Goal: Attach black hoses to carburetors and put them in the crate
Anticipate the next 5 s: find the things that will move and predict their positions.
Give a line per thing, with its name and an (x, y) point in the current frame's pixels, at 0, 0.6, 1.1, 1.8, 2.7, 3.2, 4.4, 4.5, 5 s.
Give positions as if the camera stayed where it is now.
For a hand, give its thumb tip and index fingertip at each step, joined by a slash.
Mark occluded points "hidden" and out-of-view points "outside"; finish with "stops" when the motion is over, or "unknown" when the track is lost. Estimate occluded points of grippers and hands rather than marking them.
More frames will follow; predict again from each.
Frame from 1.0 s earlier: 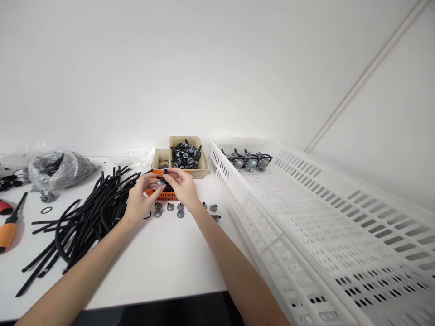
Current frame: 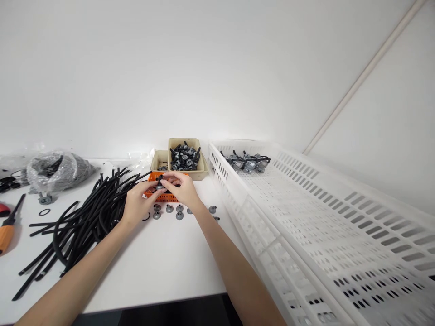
gray round carburetor fitting: (160, 187) (176, 170) hidden hidden hidden hidden hidden hidden hidden
gray round carburetor fitting: (157, 207) (157, 207) (157, 207) (157, 206) (176, 175) (175, 175) (152, 181) stops
left hand: (163, 190)/(160, 184) (162, 188)/(161, 184) (159, 188)/(159, 179) (153, 180)/(150, 179) (165, 205)/(158, 202) (161, 206)/(155, 201) (156, 184)/(156, 177) (155, 183)/(153, 177) (156, 182)/(152, 178)
right hand: (161, 182)/(160, 176) (173, 173)/(174, 170) (156, 190)/(159, 185) (155, 205)/(154, 207) (179, 168)/(177, 166) (179, 168)/(177, 167) (167, 175)/(163, 172) (170, 176)/(165, 179) (161, 189)/(166, 192)

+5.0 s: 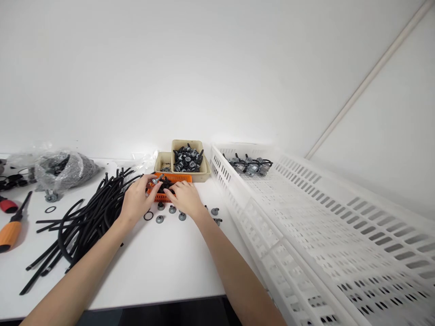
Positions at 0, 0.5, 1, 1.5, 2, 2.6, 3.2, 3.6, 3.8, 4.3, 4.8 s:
gray round carburetor fitting: (155, 181) (155, 181) (156, 181) (159, 182) (158, 182) (162, 184) (162, 183) (159, 180) (162, 180) (165, 184) (165, 183)
short black hose: hidden hidden (175, 187) (172, 176) (168, 180) (167, 183) stops
left hand: (160, 183)/(157, 179) (160, 183)/(157, 179) (161, 184)/(157, 180) (161, 186)/(161, 180) (158, 185)/(161, 179) (159, 187)/(162, 187) (160, 187)/(164, 179) (158, 184)/(159, 176) (160, 186)/(160, 177) (163, 190)/(163, 183) (164, 189)/(162, 183)
right hand: (165, 190)/(169, 193) (178, 190)/(170, 188) (176, 189)/(172, 188) (178, 174)/(178, 172) (171, 178)/(169, 175) (168, 178)/(168, 180) (166, 181)/(165, 180) (169, 175)/(165, 176) (170, 173)/(166, 186) (167, 176)/(165, 190) (167, 176)/(164, 189)

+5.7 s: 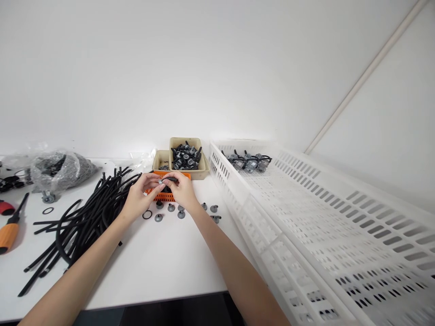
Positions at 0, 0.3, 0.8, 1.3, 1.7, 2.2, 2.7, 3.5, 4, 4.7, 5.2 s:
gray round carburetor fitting: (158, 217) (158, 217) (158, 217) (157, 216) (159, 215) (168, 182) (173, 180) (168, 181) (154, 180) stops
left hand: (163, 186)/(159, 178) (163, 185)/(160, 178) (161, 183)/(159, 181) (152, 176)/(153, 175) (158, 181)/(153, 178) (168, 200)/(163, 200) (165, 217)/(162, 216) (166, 192)/(163, 185) (158, 183)/(158, 177) stops
right hand: (164, 179)/(162, 179) (162, 180)/(161, 177) (160, 183)/(163, 177) (154, 224)/(154, 218) (158, 224)/(157, 219) (170, 176)/(171, 179) (175, 172)/(174, 175) (171, 173)/(171, 175) (179, 170)/(174, 178) (182, 179)/(177, 178) (187, 189)/(178, 190)

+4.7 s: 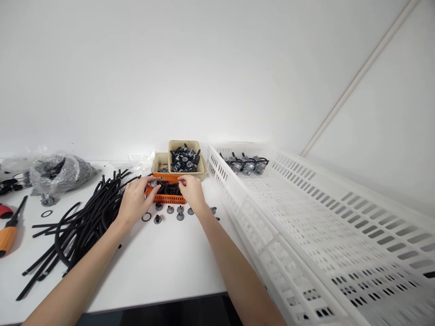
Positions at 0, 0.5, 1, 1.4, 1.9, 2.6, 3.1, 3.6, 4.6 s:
short black hose: hidden hidden hidden (182, 175) (170, 176) (164, 180) (164, 183) (160, 181) (164, 185)
right hand: (180, 181)/(176, 180) (186, 191)/(177, 192) (184, 190)/(177, 195) (179, 179)/(175, 173) (173, 177)/(172, 167) (168, 180)/(169, 170) (163, 182)/(164, 175) (162, 176)/(160, 175) (166, 178)/(159, 187)

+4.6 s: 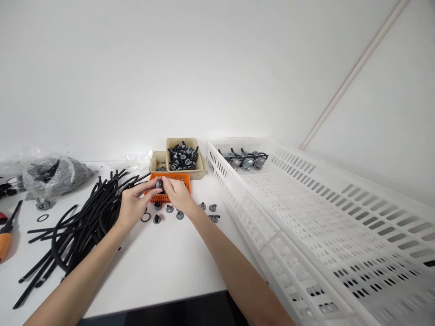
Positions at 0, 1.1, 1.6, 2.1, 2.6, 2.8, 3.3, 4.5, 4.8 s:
gray round carburetor fitting: (159, 184) (156, 184) (158, 190) (156, 192) (162, 194) (158, 195) (159, 197) hidden hidden
gray round carburetor fitting: (170, 208) (170, 208) (170, 208) (170, 208) (170, 208) (170, 208) (170, 208) (169, 210) (170, 192)
left hand: (160, 189)/(158, 181) (158, 189)/(154, 183) (162, 191)/(155, 188) (162, 194)/(151, 190) (150, 180)/(149, 180) (157, 185)/(155, 181) stops
right hand: (164, 177)/(158, 186) (163, 177)/(162, 183) (158, 183)/(159, 183) (162, 179)/(160, 177) (158, 186)/(163, 182) (155, 189)/(159, 186) (158, 188)/(158, 184) (166, 209)/(166, 206) (168, 185)/(171, 186)

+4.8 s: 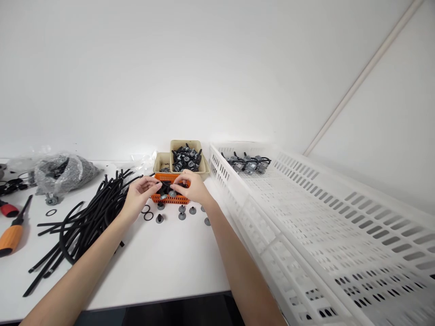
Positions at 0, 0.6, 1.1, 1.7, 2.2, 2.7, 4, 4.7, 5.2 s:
gray round carburetor fitting: (173, 193) (180, 181) (173, 183) (156, 182) (158, 181) stops
short black hose: hidden hidden hidden hidden hidden (175, 181) (166, 182) stops
left hand: (162, 185)/(159, 185) (173, 207)/(173, 207) (170, 197)/(168, 186) (160, 186)/(157, 179) (161, 186)/(158, 180) stops
right hand: (171, 186)/(174, 187) (180, 173)/(180, 176) (175, 175)/(174, 177) (169, 181)/(170, 191) (164, 191)/(169, 198) (174, 183)/(171, 179) (170, 178)/(172, 176) (168, 180)/(169, 177) (166, 181)/(168, 178)

